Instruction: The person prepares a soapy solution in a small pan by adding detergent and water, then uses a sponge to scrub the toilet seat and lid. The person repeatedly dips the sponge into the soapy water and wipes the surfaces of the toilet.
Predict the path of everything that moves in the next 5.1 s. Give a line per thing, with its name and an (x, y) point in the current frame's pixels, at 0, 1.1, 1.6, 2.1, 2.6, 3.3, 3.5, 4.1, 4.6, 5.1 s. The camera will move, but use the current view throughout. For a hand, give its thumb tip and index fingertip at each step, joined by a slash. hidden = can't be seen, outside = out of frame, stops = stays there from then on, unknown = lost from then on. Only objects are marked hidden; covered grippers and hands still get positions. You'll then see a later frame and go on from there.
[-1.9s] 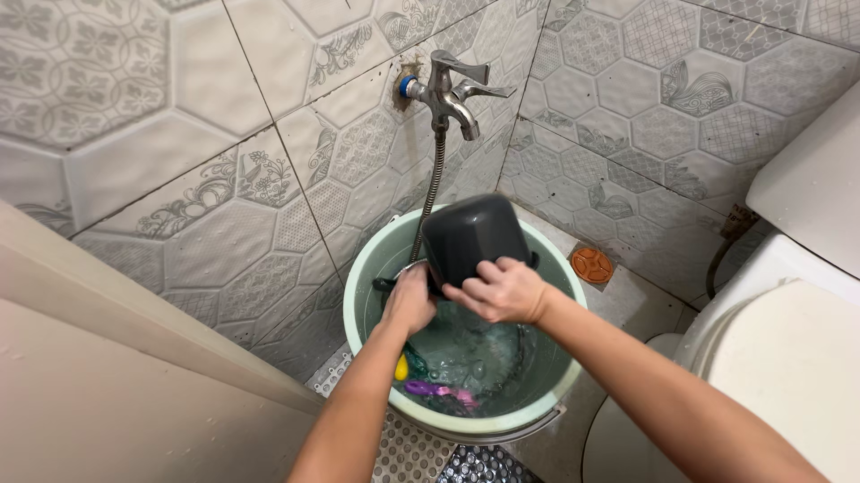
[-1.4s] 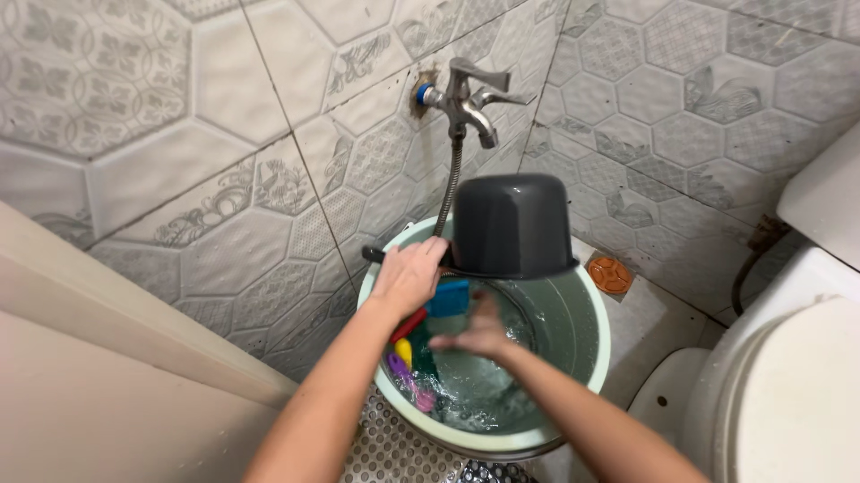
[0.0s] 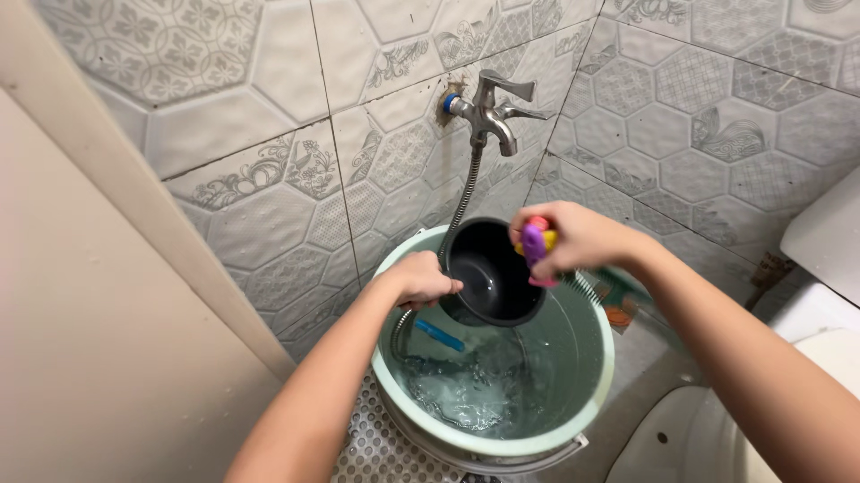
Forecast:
black plastic water dipper: (490, 272) (484, 279) (479, 285) (493, 288) (476, 279) (473, 289) (472, 291) (475, 288) (478, 292) (522, 281)
green comb: (607, 284) (514, 314) stops
blue plastic soap dish: (439, 335) (448, 354) (465, 355) (509, 287) (486, 289) stops
purple and pink brush: (536, 252) (452, 293) stops
red and yellow plastic toiletry items: (543, 232) (463, 302) stops
white toothbrush: hidden hidden hidden hidden hidden hidden hidden hidden (496, 334) (513, 272)
left hand: (463, 287)/(433, 298) (452, 296)/(427, 308) (449, 301)/(425, 308) (457, 302)/(436, 285) (446, 274)/(415, 297) (438, 279)/(409, 307) (438, 281)/(409, 305) (441, 279)/(414, 304) (444, 281)/(416, 304) (478, 258)/(447, 286)
right hand: (534, 278)/(514, 248) (465, 385)/(470, 359) (507, 353)/(500, 350) (539, 296)/(531, 273) (539, 396)/(538, 402) (495, 414)/(483, 410) (497, 413)/(483, 405) (470, 419)/(451, 406) (528, 371)/(502, 361) (514, 284)/(508, 265)

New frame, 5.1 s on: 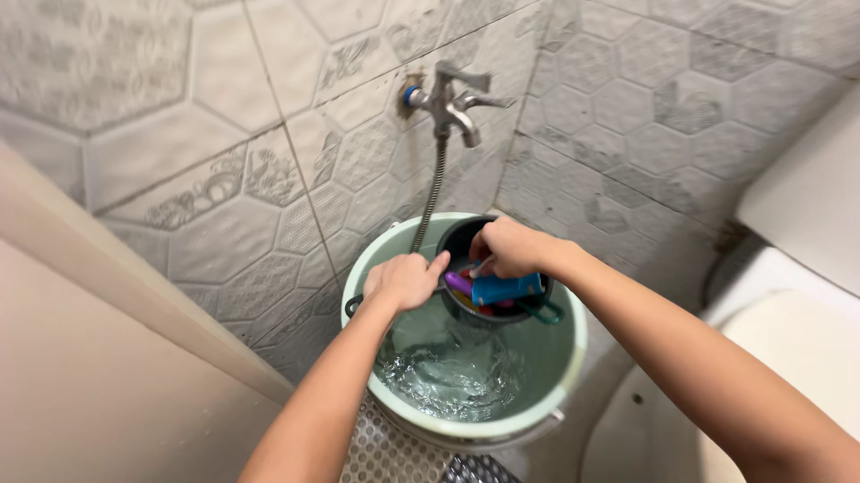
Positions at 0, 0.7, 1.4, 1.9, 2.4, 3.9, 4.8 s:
black plastic water dipper: (492, 272) (679, 212) hidden outside outside outside outside
purple and pink brush: (460, 283) (460, 283) (460, 283) (460, 283) (460, 283) (460, 283) outside
white toothbrush: (480, 267) hidden hidden hidden outside hidden hidden
left hand: (447, 255)/(421, 283) (575, 131)/(499, 215) unknown
right hand: (484, 277)/(477, 258) (680, 262)/(647, 210) outside outside outside outside outside

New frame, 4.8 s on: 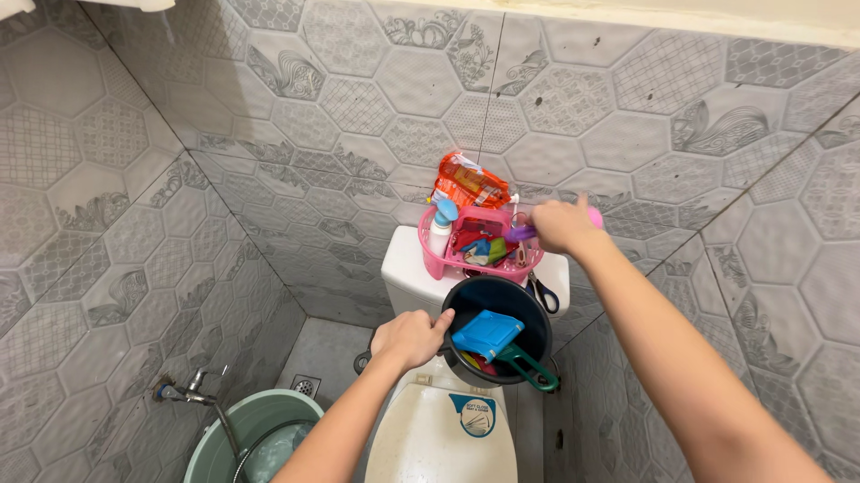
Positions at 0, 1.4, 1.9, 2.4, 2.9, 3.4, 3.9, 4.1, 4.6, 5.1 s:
black plastic water dipper: (496, 330) (491, 329) (482, 325) (480, 317) (491, 320) (474, 326) (467, 326) (472, 324) (488, 316) (504, 313)
green comb: (528, 368) (559, 316) (580, 179) (534, 211) (501, 210) stops
blue plastic soap dish: (486, 334) (486, 334) (486, 334) (486, 334) (473, 349) (528, 229) (546, 217) (530, 224) (529, 238) (522, 238)
purple and pink brush: (551, 225) (514, 221) stops
red and yellow plastic toiletry items: (477, 362) (477, 362) (477, 362) (477, 362) (477, 362) (477, 362) (477, 362) (477, 362) (477, 362) (469, 337)
left hand: (451, 312)/(431, 348) (444, 314)/(432, 357) (436, 311)/(422, 352) (433, 306)/(422, 344) (439, 310)/(428, 339) (424, 313)/(414, 355) (418, 315)/(409, 356) (424, 313)/(415, 354) (437, 306)/(425, 346) (452, 302)/(434, 333)
right hand: (535, 238)/(523, 227) (615, 310)/(581, 300) (550, 212)/(558, 202) (518, 227)/(538, 217) (508, 366)/(443, 329) (528, 231)/(546, 189) (540, 223)/(555, 179) (529, 235)/(532, 190) (519, 246)/(538, 199) (473, 343)/(470, 305)

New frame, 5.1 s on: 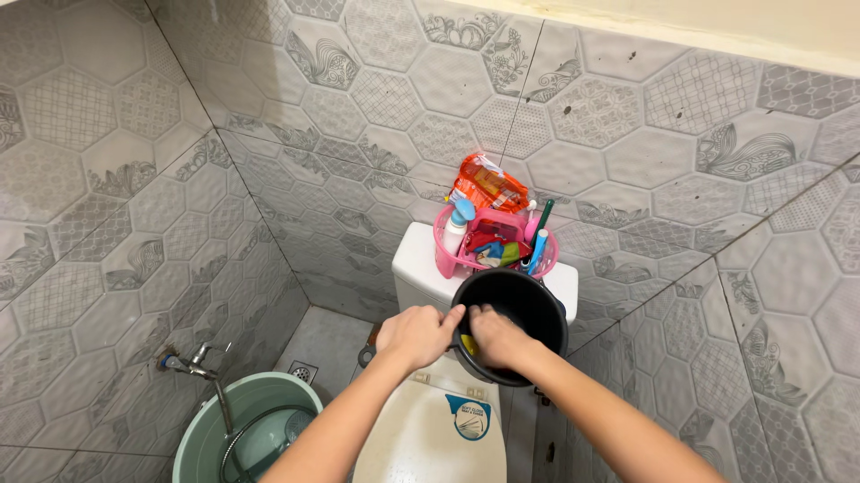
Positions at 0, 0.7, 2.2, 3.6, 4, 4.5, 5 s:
black plastic water dipper: (511, 325) (491, 337) (493, 329) (491, 342) (479, 346) (470, 354) (462, 354)
red and yellow plastic toiletry items: (469, 343) (562, 240) (548, 228) (547, 251) (548, 247) (549, 242) (563, 243)
left hand: (460, 308)/(438, 337) (446, 319)/(430, 363) (446, 312)/(433, 352) (446, 324)/(431, 366) (431, 332)/(417, 365) (422, 342)/(411, 386) (415, 363)/(412, 396)
right hand: (475, 350)/(475, 313) (569, 231)/(574, 220) (547, 241)/(555, 224) (548, 235)/(556, 219) (569, 221)/(594, 201) (550, 231)/(552, 213) (568, 277)/(579, 269)

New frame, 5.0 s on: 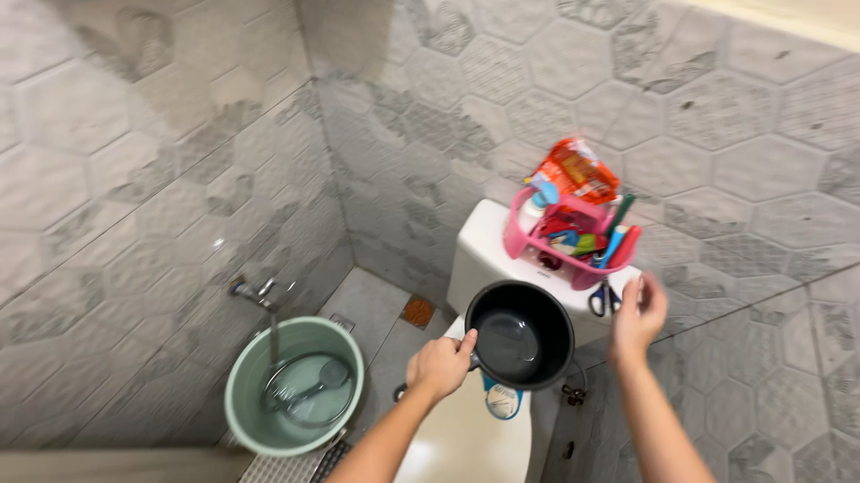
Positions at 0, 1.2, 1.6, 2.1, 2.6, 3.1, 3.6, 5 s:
black plastic water dipper: (519, 334) (312, 391) (313, 377) (291, 396) (304, 395) (420, 449) (455, 453) (445, 453)
orange Tide detergent packet: (578, 172) (578, 172) (578, 172) (578, 172) (578, 172) (578, 172) (578, 172) (572, 197)
left hand: (473, 333)/(462, 364) (274, 445)/(271, 446) (262, 431)/(266, 428) (253, 422)/(257, 418) (270, 413)/(259, 394) (385, 476)/(382, 438) (407, 454)/(410, 449) (524, 228)/(532, 223)
right hand: (634, 281)/(645, 275) (316, 430)/(322, 426) (322, 402)/(323, 400) (305, 412)/(315, 406) (325, 429)/(320, 440) outside outside (588, 214)/(608, 197)

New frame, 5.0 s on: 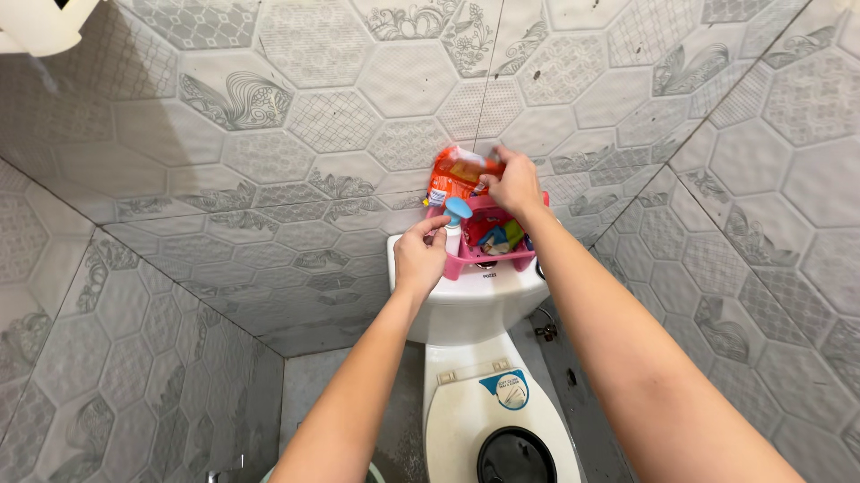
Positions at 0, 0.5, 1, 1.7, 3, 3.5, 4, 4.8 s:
orange Tide detergent packet: (464, 172) (486, 162) (489, 256) (542, 351) (492, 235) (530, 269) (529, 268) (548, 291)
black and blue scissors: (549, 261) (549, 261) (549, 261) (549, 261) (588, 363) (580, 382) (576, 385) (573, 391)
left hand: (443, 230)/(447, 219) (454, 203)/(420, 183) (479, 276)/(480, 270) (532, 355)/(540, 347) (505, 255)/(500, 237) (549, 295)/(540, 275) (551, 298)/(542, 278) (561, 314)/(556, 298)
right hand: (486, 177)/(493, 152) (515, 127)/(515, 125) (532, 277)/(530, 275) (549, 311)/(539, 307) (610, 387)/(574, 377) (587, 413)/(568, 402) (579, 415)/(568, 409) (576, 410)/(565, 411)

